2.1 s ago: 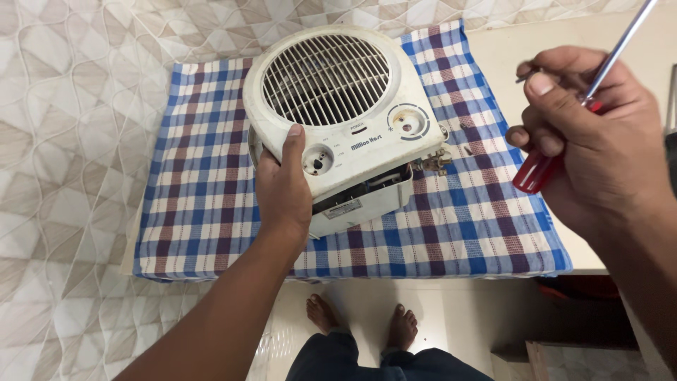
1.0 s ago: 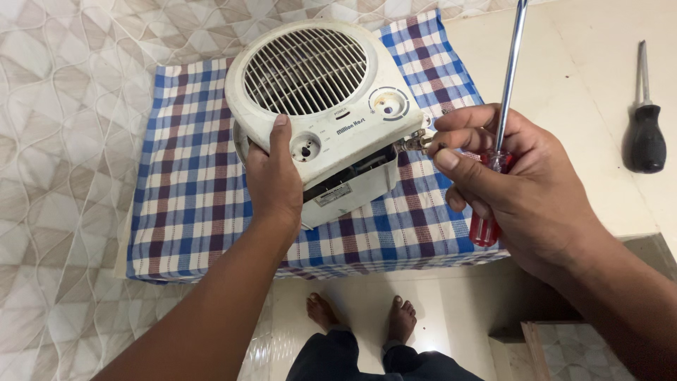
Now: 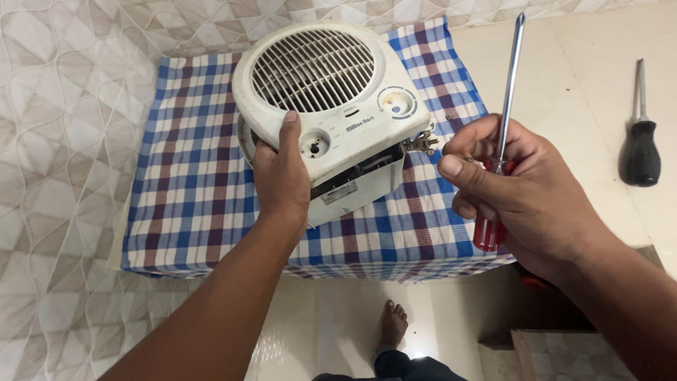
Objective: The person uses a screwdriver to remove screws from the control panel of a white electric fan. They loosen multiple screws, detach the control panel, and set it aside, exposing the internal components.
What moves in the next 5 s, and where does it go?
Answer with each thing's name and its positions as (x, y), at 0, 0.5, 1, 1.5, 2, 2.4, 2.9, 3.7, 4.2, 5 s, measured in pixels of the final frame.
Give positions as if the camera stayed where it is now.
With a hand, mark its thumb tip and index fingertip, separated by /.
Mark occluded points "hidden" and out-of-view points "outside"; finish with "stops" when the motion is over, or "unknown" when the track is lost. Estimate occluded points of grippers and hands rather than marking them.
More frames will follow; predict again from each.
white fan front cover with grille: (329, 104) (328, 101) (330, 103) (315, 105) (329, 102) (329, 102) (329, 102) (314, 68) (286, 62) (337, 84)
red-handled screwdriver: (498, 162) (497, 149) (488, 136) (482, 165) (526, 226) (462, 209) (456, 169) (413, 148) (367, 135) (402, 160)
metal thermostat switch: (422, 142) (422, 142) (422, 142) (422, 142) (422, 142) (427, 161) (438, 121) (394, 97) (326, 109) hidden
left hand: (292, 115)/(295, 122) (298, 116)/(302, 116) (281, 121)/(303, 136) (287, 135)/(295, 146) (266, 130)/(243, 118) (314, 142)/(299, 111) (378, 147)/(405, 166) (341, 124)/(321, 78) (311, 133)/(281, 86) (375, 149)/(341, 74)
right hand: (448, 159)/(448, 155) (453, 143)/(450, 141) (460, 108)/(445, 112) (450, 147)/(443, 141) (519, 192)/(500, 190) (459, 173)/(440, 181) (443, 133)/(432, 152) (398, 113)/(393, 130) (342, 108)/(337, 109) (390, 132)/(383, 123)

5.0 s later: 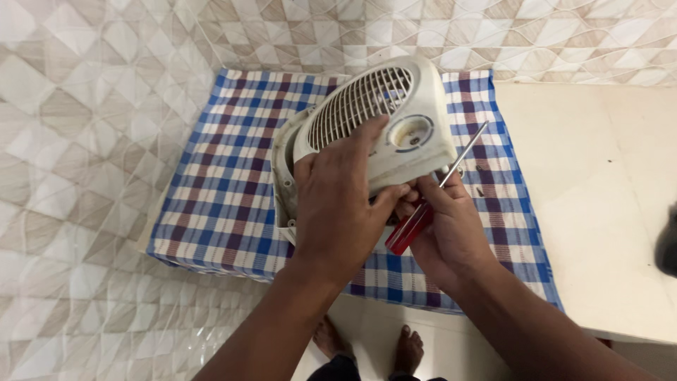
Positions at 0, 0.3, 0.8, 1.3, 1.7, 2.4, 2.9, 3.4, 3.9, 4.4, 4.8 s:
white fan front cover with grille: (379, 125) (383, 132) (388, 133) (366, 143) (381, 152) (379, 166) (392, 176) stops
red-handled screwdriver: (428, 199) (441, 205) (482, 191) (491, 190) (474, 212) (424, 265) (409, 276) (409, 275) (410, 279) stops
left hand: (405, 189)/(384, 119) (433, 190)/(407, 121) (373, 158)/(407, 169) (384, 172)/(379, 176) (378, 195)/(386, 187) (345, 223)/(352, 206) (348, 219)/(357, 207) (350, 228)/(359, 221) (353, 233)/(353, 220) (354, 226)/(359, 215) (354, 230)/(362, 223)
right hand: (420, 171)/(415, 161) (438, 174)/(428, 168) (458, 180)/(457, 179) (466, 174)/(440, 169) (437, 170)/(448, 205) (404, 219)/(415, 249) (410, 227)/(410, 257) (398, 233)/(405, 259) (400, 234)/(405, 258) (409, 232)/(408, 267) (409, 235)/(409, 277)

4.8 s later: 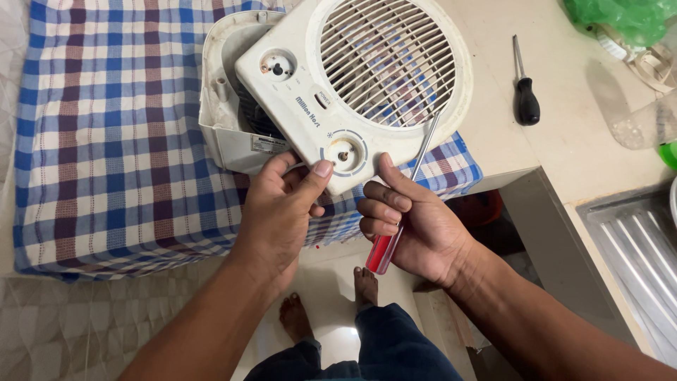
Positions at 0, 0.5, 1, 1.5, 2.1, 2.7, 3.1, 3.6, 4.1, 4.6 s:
white fan front cover with grille: (358, 87) (356, 87) (356, 85) (354, 82) (341, 83) (347, 79) (343, 80) (337, 86) (332, 93) (325, 97)
red-handled screwdriver: (403, 199) (405, 199) (404, 195) (403, 188) (397, 195) (396, 192) (396, 192) (464, 205) (428, 168) (418, 142)
left hand: (330, 161)/(326, 156) (333, 158)/(327, 153) (347, 164)/(336, 166) (344, 156)/(341, 158) (338, 163)/(326, 156) (340, 160)/(327, 153) (339, 158)/(333, 157) (334, 168)/(332, 166) (333, 175)/(331, 171) (330, 177)/(328, 173)
right hand: (390, 153)/(402, 195) (393, 150)/(404, 192) (385, 156)/(394, 184) (382, 147)/(393, 178) (367, 154)/(385, 183) (371, 153)/(384, 178) (369, 155)/(379, 180) (438, 177)/(417, 168) (404, 119)/(382, 125) (369, 142)/(362, 140)

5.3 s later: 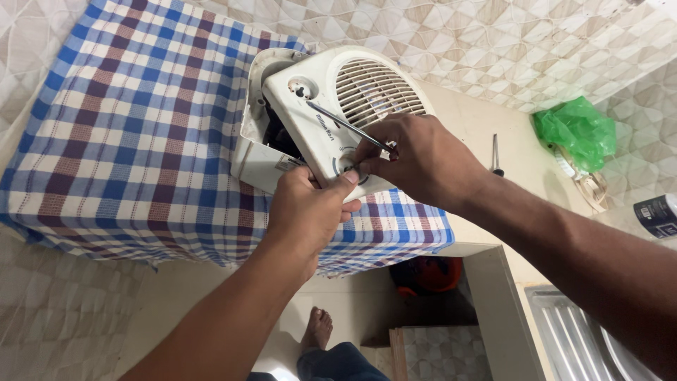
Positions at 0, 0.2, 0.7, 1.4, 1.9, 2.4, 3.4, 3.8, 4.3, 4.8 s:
white fan front cover with grille: (347, 114) (347, 113) (359, 122) (356, 103) (359, 113) (365, 110) (357, 119) (352, 114) (343, 118) (339, 118)
red-handled screwdriver: (370, 140) (370, 142) (469, 137) (427, 168) (407, 142) (400, 141) (453, 132) (373, 150) (342, 168) (338, 175)
left hand: (356, 174)/(350, 178) (356, 174)/(349, 180) (350, 174)/(347, 178) (340, 154)/(336, 162) (340, 166)/(331, 175) (350, 165)/(339, 179) (353, 181)/(346, 194) stops
right hand: (360, 170)/(361, 158) (362, 167)/(365, 157) (445, 124)/(446, 135) (411, 167)/(409, 168) (394, 143)/(393, 143) (388, 143)/(387, 141) (430, 125)/(423, 129) (375, 173)/(375, 165) (357, 182)/(352, 166) (354, 181)/(351, 164)

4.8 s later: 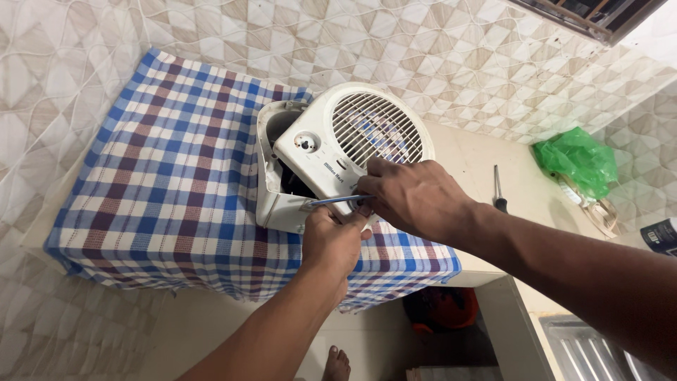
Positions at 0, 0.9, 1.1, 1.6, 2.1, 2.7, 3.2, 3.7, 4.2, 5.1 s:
red-handled screwdriver: (355, 197) (355, 197) (356, 200) (354, 195) (357, 195) (410, 163) (446, 170) (427, 176) (425, 174) (408, 158)
right hand: (369, 202)/(367, 187) (370, 200)/(366, 190) (367, 199)/(364, 189) (367, 201)/(366, 186) (369, 204)/(371, 187) (404, 171)/(392, 148) (457, 177)/(443, 165) (439, 193)/(416, 171) (439, 184)/(417, 170) (414, 165)/(409, 138)

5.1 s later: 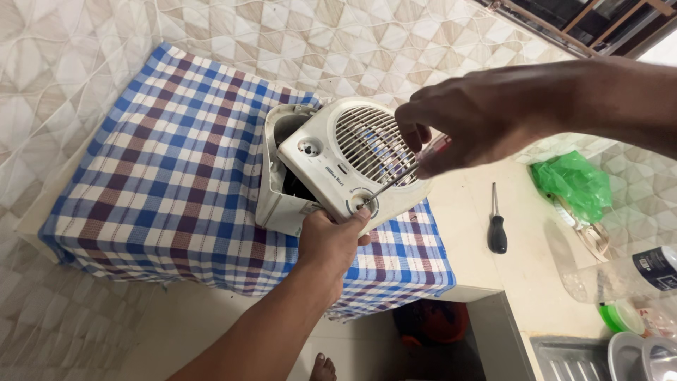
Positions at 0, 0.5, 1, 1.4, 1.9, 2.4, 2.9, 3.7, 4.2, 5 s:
red-handled screwdriver: (413, 167) (412, 153) (410, 145) (407, 149) (413, 142) (406, 145) (407, 144) (413, 142) (407, 144) (415, 145)
right hand: (419, 174)/(415, 148) (417, 149)/(406, 131) (454, 113)/(441, 106) (447, 101)/(468, 106) (467, 95)/(452, 83) (442, 92)/(459, 98) (449, 100)/(437, 83) (429, 85)/(428, 78) (456, 93)/(445, 77) (439, 91)/(450, 89)

